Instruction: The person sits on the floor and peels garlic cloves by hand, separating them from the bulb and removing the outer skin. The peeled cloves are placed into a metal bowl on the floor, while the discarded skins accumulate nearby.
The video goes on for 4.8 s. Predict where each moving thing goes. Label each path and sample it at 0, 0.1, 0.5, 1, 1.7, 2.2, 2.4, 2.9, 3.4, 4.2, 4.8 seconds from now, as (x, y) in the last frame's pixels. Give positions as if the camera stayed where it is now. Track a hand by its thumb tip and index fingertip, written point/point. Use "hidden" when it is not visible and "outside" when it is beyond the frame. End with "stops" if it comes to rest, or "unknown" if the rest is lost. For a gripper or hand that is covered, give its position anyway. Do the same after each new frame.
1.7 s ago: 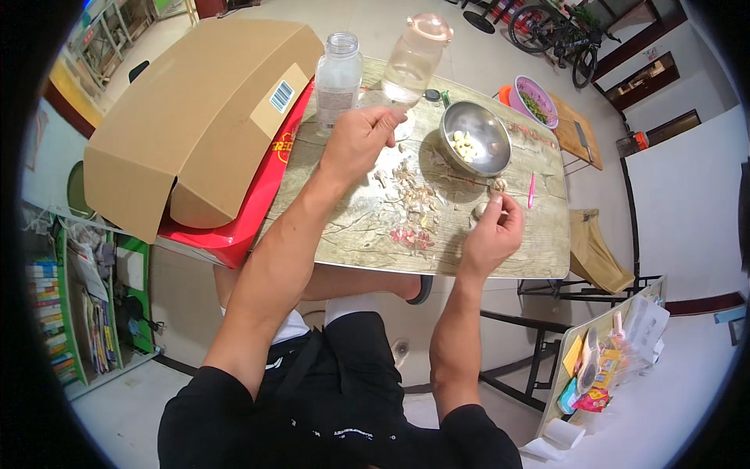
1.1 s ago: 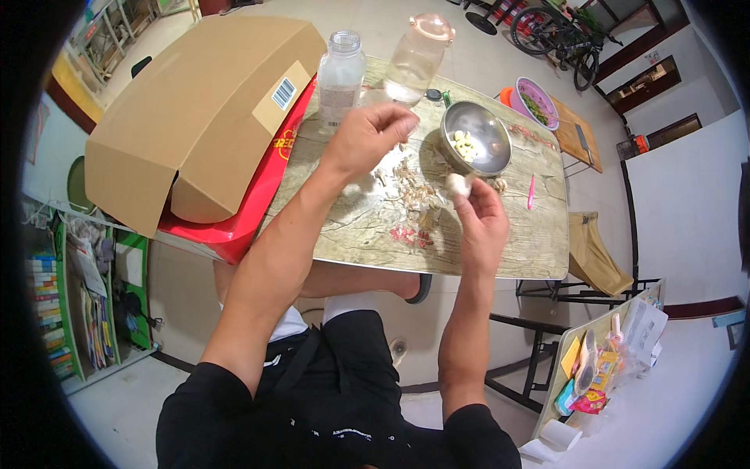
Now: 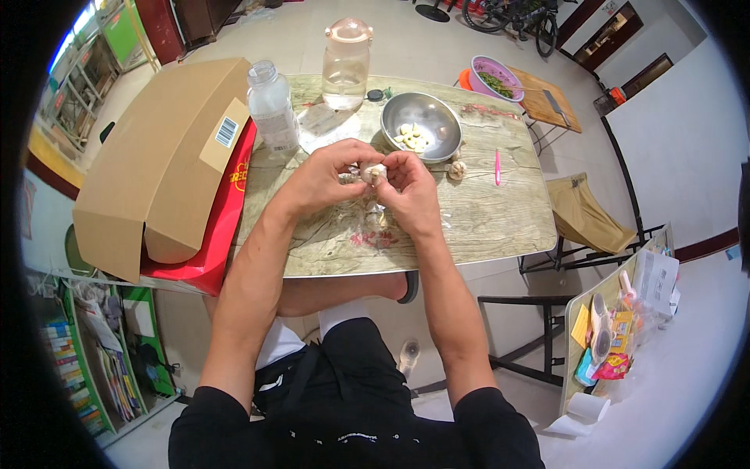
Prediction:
garlic bulb: (374, 174) (376, 175) (378, 182) (384, 164) (385, 179) (386, 173) (387, 178) (391, 182) (394, 171) (386, 165) (381, 164)
left hand: (363, 187)/(383, 159) (366, 189)/(385, 161) (370, 194)/(390, 170) (378, 176)/(384, 153) (383, 191)/(380, 174) (384, 189)/(387, 165) (384, 193)/(392, 170) (391, 193)/(390, 177) (395, 182)/(398, 156) (386, 179)/(385, 153) (380, 177)/(382, 152)
right hand: (376, 178)/(383, 164) (379, 178)/(385, 167) (383, 187)/(392, 177) (387, 166)/(394, 154) (396, 178)/(388, 170) (387, 171)/(390, 168) (396, 176)/(394, 169) (406, 180)/(400, 171) (414, 170)/(403, 163) (409, 161)/(401, 158) (398, 170)/(392, 164)

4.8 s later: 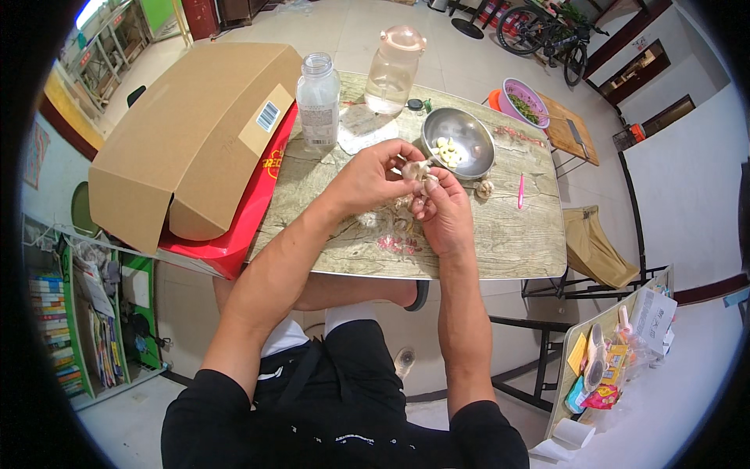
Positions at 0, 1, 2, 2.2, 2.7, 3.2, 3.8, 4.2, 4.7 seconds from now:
garlic bulb: (416, 172) (433, 186) (428, 195) (427, 196) (431, 188) (442, 185) (441, 188) hidden hidden
left hand: (415, 185)/(419, 162) (408, 177)/(403, 178) (408, 182)/(400, 183) (410, 182)/(401, 182) (410, 180)/(403, 184) (409, 181)/(401, 183) (417, 184)/(422, 173) (413, 183)/(424, 170) (402, 185)/(419, 179)
right hand: (433, 181)/(426, 174) (418, 184)/(419, 172) (413, 189)/(415, 183) (411, 190)/(414, 183) (417, 184)/(418, 177) (434, 177)/(433, 170) (430, 179)/(426, 176) (424, 181)/(420, 180) (421, 186)/(415, 186)

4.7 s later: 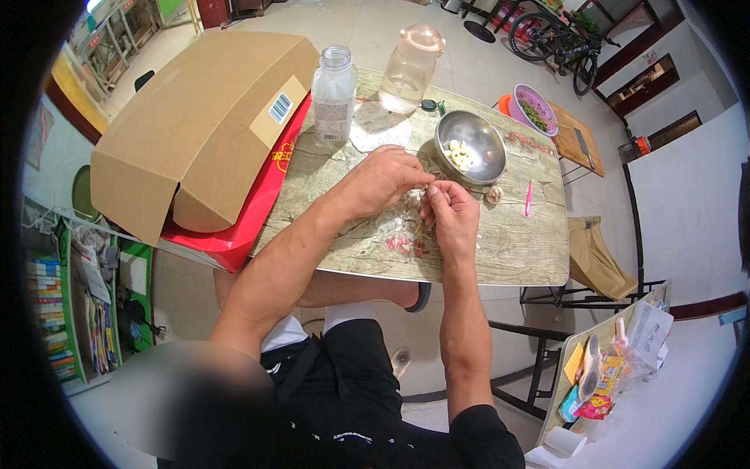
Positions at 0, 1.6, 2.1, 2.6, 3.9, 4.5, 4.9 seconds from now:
left hand: (413, 186)/(431, 181) (429, 188)/(437, 177) (433, 181)/(438, 172) (423, 174)/(443, 159) (424, 189)/(438, 176) (425, 192)/(444, 167) (423, 178)/(434, 165)
right hand: (431, 188)/(426, 187) (437, 189)/(432, 188) (433, 189)/(430, 186) (434, 190)/(432, 191) (433, 192)/(435, 190) stops

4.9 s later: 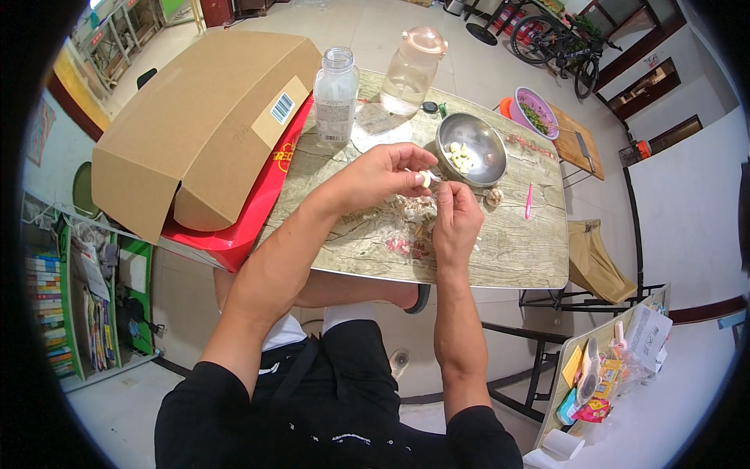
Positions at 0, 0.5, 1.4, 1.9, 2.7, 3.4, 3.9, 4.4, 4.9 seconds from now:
garlic clove: (424, 178) (426, 179) (428, 182) (426, 185) (411, 150) (419, 165) (423, 182) stops
left hand: (423, 180)/(435, 166) (423, 177)/(425, 173) (424, 183)/(431, 175) (426, 180)/(438, 180) (404, 135)/(420, 155) (418, 149)/(423, 172) (427, 171)/(421, 191) (427, 175)/(423, 190) (428, 174)/(427, 188)
right hand: (441, 190)/(440, 190) (430, 188)/(432, 185) (432, 191)/(429, 188) (432, 189)/(429, 186) (443, 188)/(438, 185) (436, 192)/(435, 182) stops

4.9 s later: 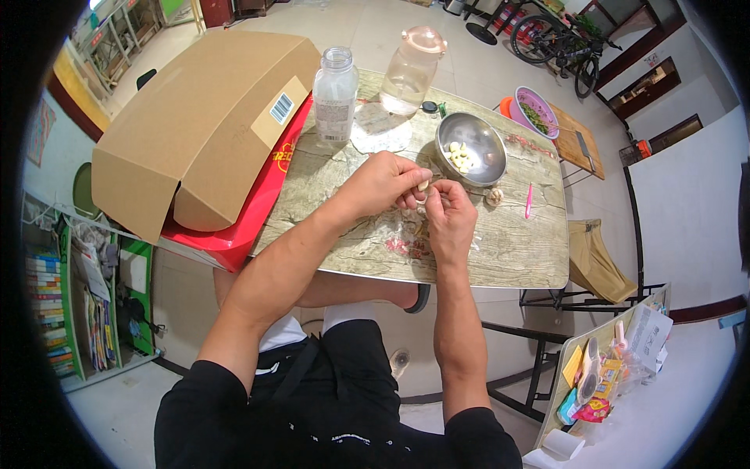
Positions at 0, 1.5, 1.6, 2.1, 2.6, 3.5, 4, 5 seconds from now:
garlic clove: (423, 184) (459, 150) hidden hidden hidden hidden hidden hidden
garlic clove: hidden (445, 181) (443, 180) (428, 188) (432, 191) (428, 181) (433, 186) hidden
left hand: (427, 174)/(427, 188) (453, 154)/(459, 144) (455, 155)/(460, 145) (428, 185)/(430, 180) (429, 193)/(432, 186) (421, 174)/(425, 168) (425, 188)/(433, 180) (430, 198)/(442, 190)
right hand: (431, 189)/(431, 189) (439, 186)/(448, 178) (438, 186)/(447, 180) (423, 191)/(432, 186) (427, 193)/(433, 189) (428, 189)/(427, 186) (433, 186)/(422, 191) (439, 194)/(428, 197)

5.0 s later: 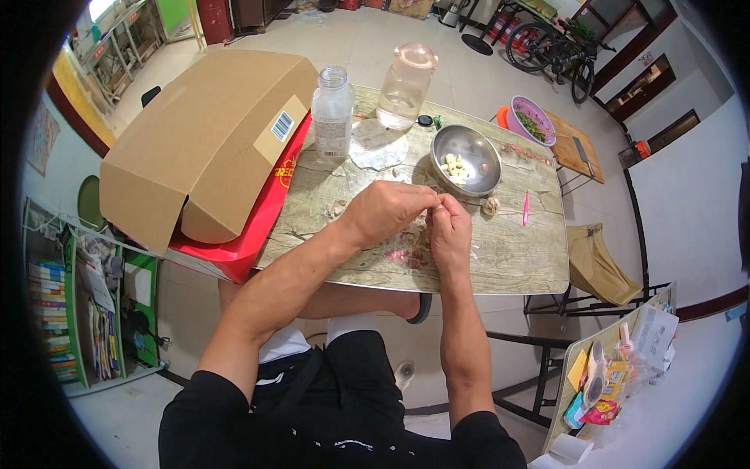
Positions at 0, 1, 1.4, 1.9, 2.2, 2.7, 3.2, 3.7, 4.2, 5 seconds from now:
garlic clove: hidden (433, 195) (430, 190) (424, 193) (425, 192) (429, 197) (430, 202) (432, 202) (421, 184) (426, 195)
left hand: (426, 209)/(437, 201) (426, 197)/(430, 189) (423, 188)/(427, 183) (421, 188)/(427, 181) (424, 195)/(430, 183) (413, 201)/(434, 188) (415, 206)/(434, 193) (420, 206)/(438, 192) (419, 187)/(431, 182) (422, 202)/(435, 186)
right hand: (436, 205)/(425, 209) (434, 197)/(426, 202) (437, 196)/(432, 193) (428, 199)/(425, 196) (429, 199)/(425, 196) (430, 199)/(421, 207) (431, 201)/(422, 208) (433, 202)/(425, 209) (432, 200)/(429, 206) (431, 199)/(427, 196)

